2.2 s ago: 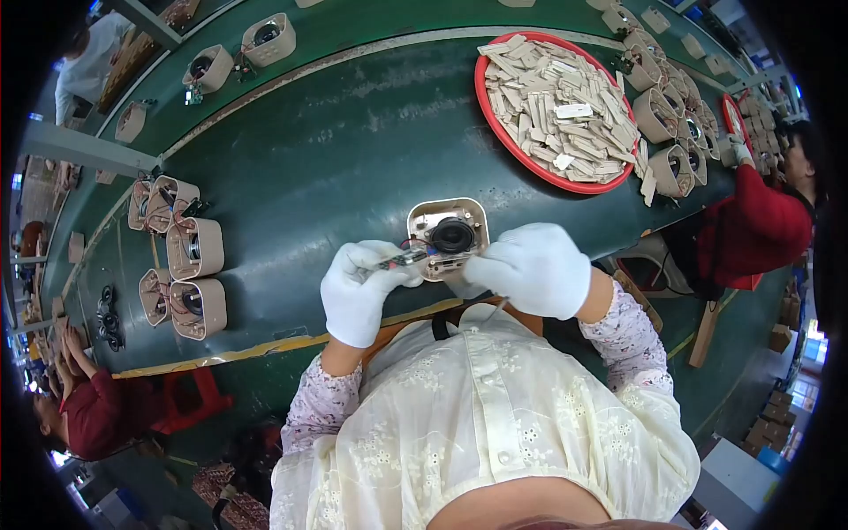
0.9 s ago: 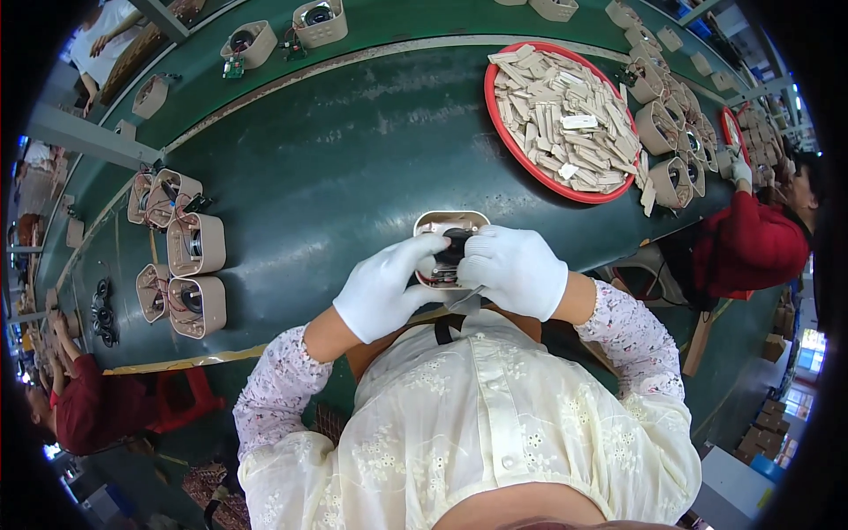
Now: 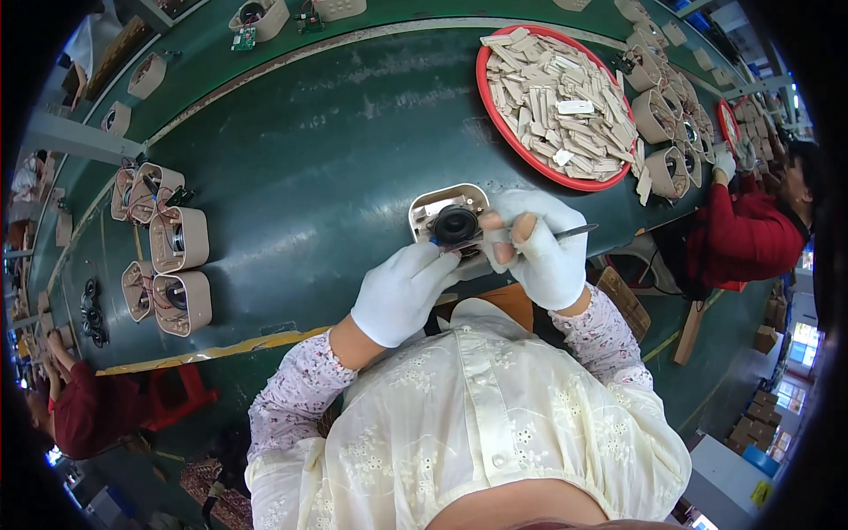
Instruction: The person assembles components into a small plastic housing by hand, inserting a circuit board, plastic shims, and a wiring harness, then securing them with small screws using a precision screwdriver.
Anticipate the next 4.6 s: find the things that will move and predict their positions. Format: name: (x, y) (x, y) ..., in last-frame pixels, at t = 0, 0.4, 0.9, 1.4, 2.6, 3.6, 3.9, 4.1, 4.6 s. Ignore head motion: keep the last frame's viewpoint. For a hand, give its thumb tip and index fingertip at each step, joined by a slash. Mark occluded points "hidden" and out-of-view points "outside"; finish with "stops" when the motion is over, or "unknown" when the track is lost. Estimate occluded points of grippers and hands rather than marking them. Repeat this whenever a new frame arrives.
beige speaker housing: (450, 225) (452, 223) (461, 216) (456, 224) (437, 223) outside outside stops
beige speaker housing: (338, 7) (338, 7) (338, 7) (338, 7) (338, 7) (338, 7) outside outside (473, 209)
thin metal hand tool: (556, 236) (546, 237) (501, 250) (589, 104) hidden (491, 184) (491, 189) (489, 184) (483, 185)
translucent plastic shim sheet: hidden hidden hidden hidden hidden (456, 193) (451, 181) (451, 177) (443, 162)
left hand: (447, 280)/(455, 256) (443, 283)/(455, 260) (437, 285)/(456, 259) (440, 280)/(451, 227) (428, 280)/(440, 267) (415, 12)/(415, 4) outside outside (422, 253)/(447, 241)
right hand: (512, 220)/(475, 220) (522, 219)/(472, 231) (469, 233)/(448, 243) (582, 108)/(581, 97) (463, 288)/(448, 251) (480, 191)/(482, 181) (473, 193)/(481, 178) (473, 187)/(477, 175) (483, 176)/(476, 158)

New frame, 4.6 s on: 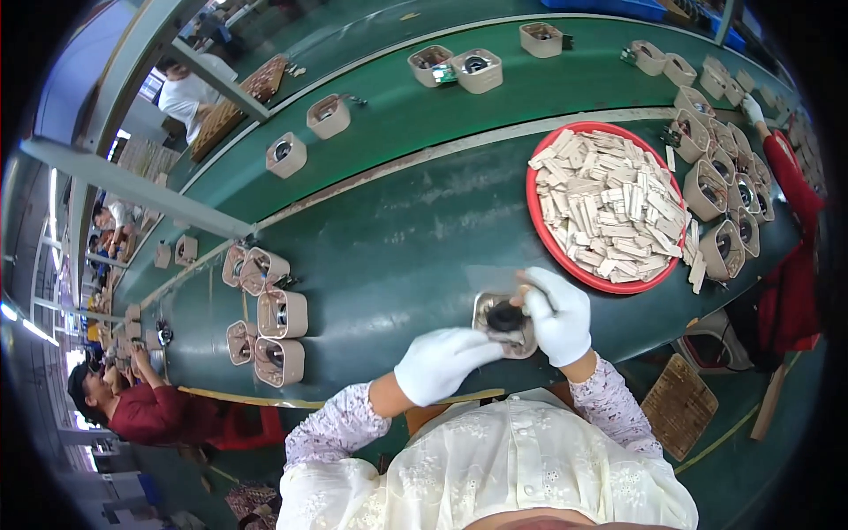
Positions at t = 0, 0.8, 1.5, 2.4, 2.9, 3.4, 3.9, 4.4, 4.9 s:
thin metal hand tool: (528, 296) (518, 299) (507, 393) (496, 355) (517, 369) (538, 384) (548, 340) (520, 375) (494, 405)
translucent plastic shim sheet: (493, 278) (479, 287) hidden (498, 370) (500, 370) (503, 371) (503, 377) (498, 385) (494, 392)
green circuit board: hidden (423, 343) (451, 395) (433, 341) (451, 377) (455, 353) (475, 367) (471, 370) (466, 380)
left hand: (472, 353)/(493, 346) (413, 323)/(473, 318) (466, 378)/(460, 368) (433, 335)/(447, 328) (476, 361)/(474, 350) (469, 353)/(460, 343) (483, 365)/(480, 354) (480, 370)/(482, 329) (475, 376)/(480, 344)
right hand: (527, 289)/(521, 272) (504, 295)/(499, 278) (520, 376)/(512, 367) (511, 353)/(507, 344) (526, 337)/(517, 323) (530, 372)/(520, 365) (509, 371)/(512, 341) (501, 376)/(506, 366) (509, 383)/(504, 376)

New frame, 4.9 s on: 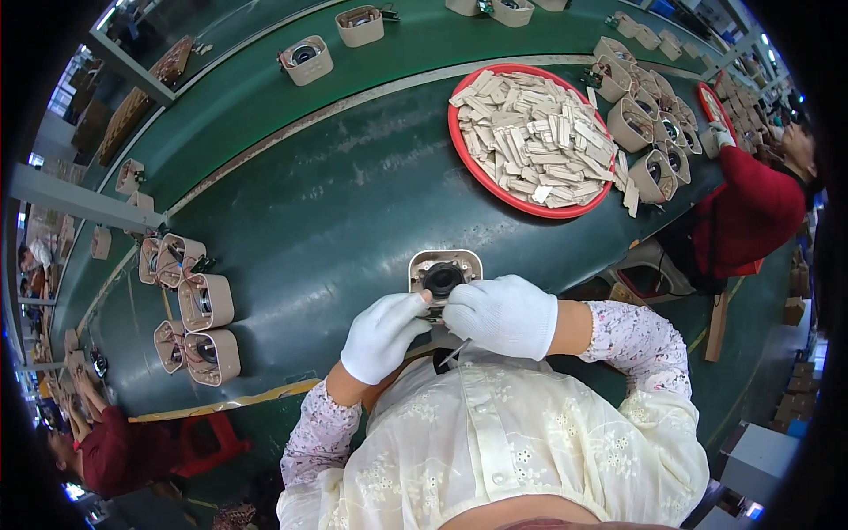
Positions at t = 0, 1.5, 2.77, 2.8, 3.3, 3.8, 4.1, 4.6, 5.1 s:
beige speaker housing: (444, 282) (431, 277) (440, 289) (439, 292) (430, 276) (416, 291) (408, 274) (394, 287) (404, 266)
thin metal hand tool: (454, 352) (517, 270) hidden hidden hidden hidden hidden hidden hidden
translucent plastic shim sheet: (450, 339) (468, 320) hidden hidden hidden hidden hidden hidden hidden
green circuit board: (435, 313) hidden hidden hidden hidden hidden hidden hidden (410, 286)
left hand: (425, 327)/(426, 289) (439, 326)/(449, 303) (444, 320)/(448, 294) (445, 319)/(448, 295) (437, 303)/(431, 268) (423, 313)/(426, 292) (411, 298)/(414, 285) (403, 312)/(412, 302) (400, 311)/(403, 298)
right hand: (465, 326)/(458, 319) (486, 259)/(456, 263) (539, 187)/(534, 184) (534, 185)/(531, 179) (524, 181)/(518, 173) (482, 238)/(466, 216) (462, 255)/(450, 234) (490, 253)/(491, 239) (515, 236)/(505, 227)

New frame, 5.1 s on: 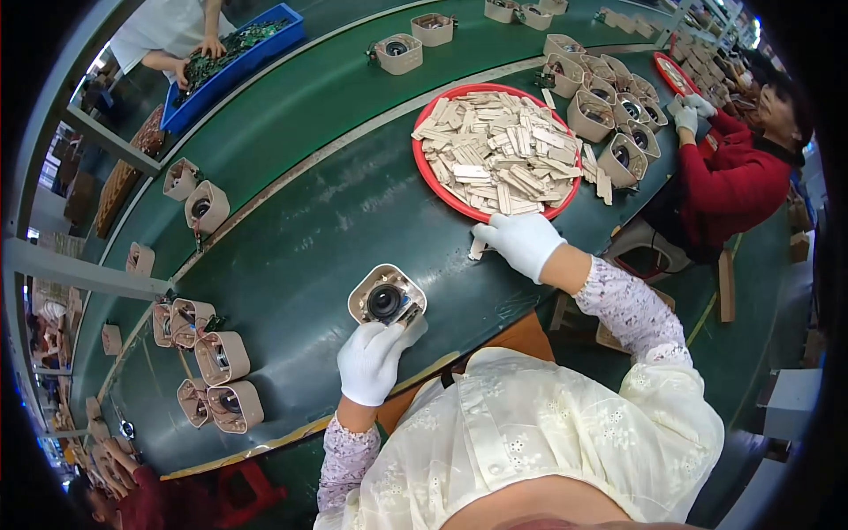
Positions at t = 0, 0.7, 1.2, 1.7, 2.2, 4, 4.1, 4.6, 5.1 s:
beige speaker housing: (387, 299) (384, 318) (369, 321) (382, 318) (400, 298) (421, 50) stops
beige speaker housing: (398, 53) (398, 53) (398, 53) (398, 53) (398, 53) (420, 292) (410, 295) stops
green circuit board: (405, 315) (426, 338) hidden hidden hidden hidden hidden hidden hidden
flat beige plastic strip: (477, 246) (492, 263) (435, 341) (431, 344) hidden hidden hidden hidden hidden
left hand: (401, 340)/(400, 328) (421, 358)/(405, 316) (429, 357)/(406, 312) (427, 357)/(418, 322) (420, 358)/(421, 348) (384, 325)/(382, 301) (377, 320)/(373, 305) (374, 328)/(361, 294) (398, 337)/(380, 297)
right hand: (497, 249)/(486, 242) (499, 268)/(499, 254) (451, 328)/(442, 325) (450, 335)/(437, 326) (449, 359)/(427, 341) (425, 252)/(413, 239) (413, 254)/(401, 241) stops

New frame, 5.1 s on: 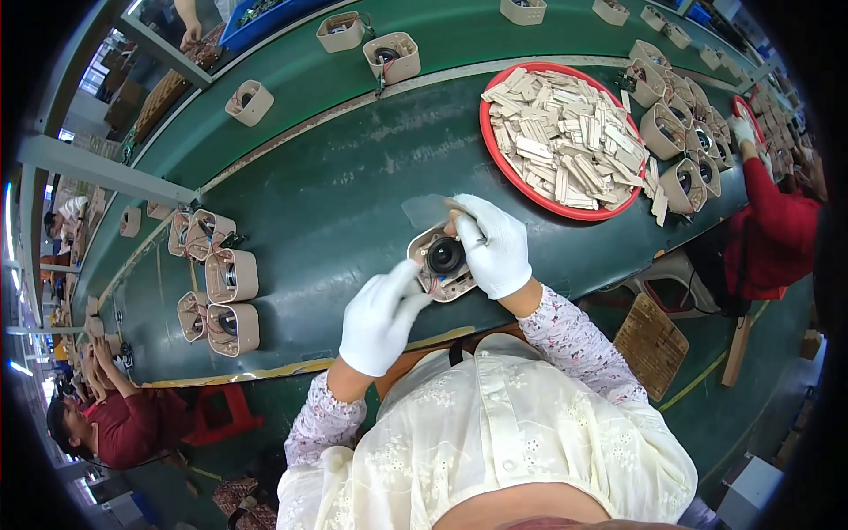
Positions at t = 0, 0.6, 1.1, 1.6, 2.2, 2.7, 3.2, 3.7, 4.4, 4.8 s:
beige speaker housing: (444, 261) (445, 259) (437, 260) (425, 260) (430, 263) (435, 262) stops
thin metal hand tool: (473, 224) (473, 225) hidden hidden hidden (463, 307) (465, 311) (466, 314) (482, 293) (495, 277)
translucent plastic shim sheet: (425, 211) (428, 210) (425, 211) (433, 256) (451, 314) (463, 315) (464, 317) (454, 324) (476, 311) hidden
green circuit board: hidden hidden hidden (402, 300) (449, 286) (447, 289) (445, 293) (454, 289) (468, 285) (465, 284)
left hand: (419, 296)/(411, 251) (419, 294)/(412, 256) (436, 322)/(445, 309) (402, 307)/(398, 287) (430, 295)/(429, 283) (435, 307)/(437, 269) (440, 307)/(442, 274) (427, 316)/(438, 291) (448, 316)/(455, 299) (445, 315)/(454, 298)
right hand: (461, 216)/(452, 199) (461, 217)/(453, 201) (460, 211)/(455, 196) (472, 243)/(455, 230) (461, 308)/(458, 272) (469, 296)/(464, 286) (467, 294)/(467, 286) (463, 295)/(463, 289) (485, 249)/(460, 269) (464, 266)/(454, 279)

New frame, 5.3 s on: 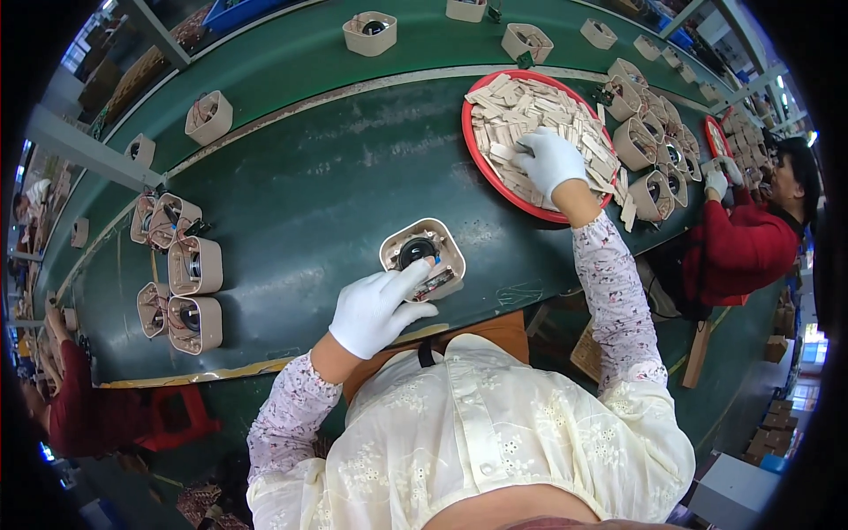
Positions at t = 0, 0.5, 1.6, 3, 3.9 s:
beige speaker housing: (465, 8) (465, 8) (465, 8) (443, 224) (425, 240)
thin metal hand tool: hidden hidden hidden (460, 201) (513, 279)
translucent plastic shim sheet: hidden hidden hidden (412, 180) (475, 221)
green circuit board: hidden hidden (562, 3) (562, 3) (375, 261)
left hand: (429, 313)/(427, 261) (434, 315)/(419, 247) (401, 305)/(414, 290) (379, 249)/(380, 221) (353, 273)/(384, 233)
right hand: (517, 155)/(520, 149) (454, 282)/(449, 277) (457, 274)/(448, 264) (445, 191)/(438, 173) (488, 259)/(466, 252)

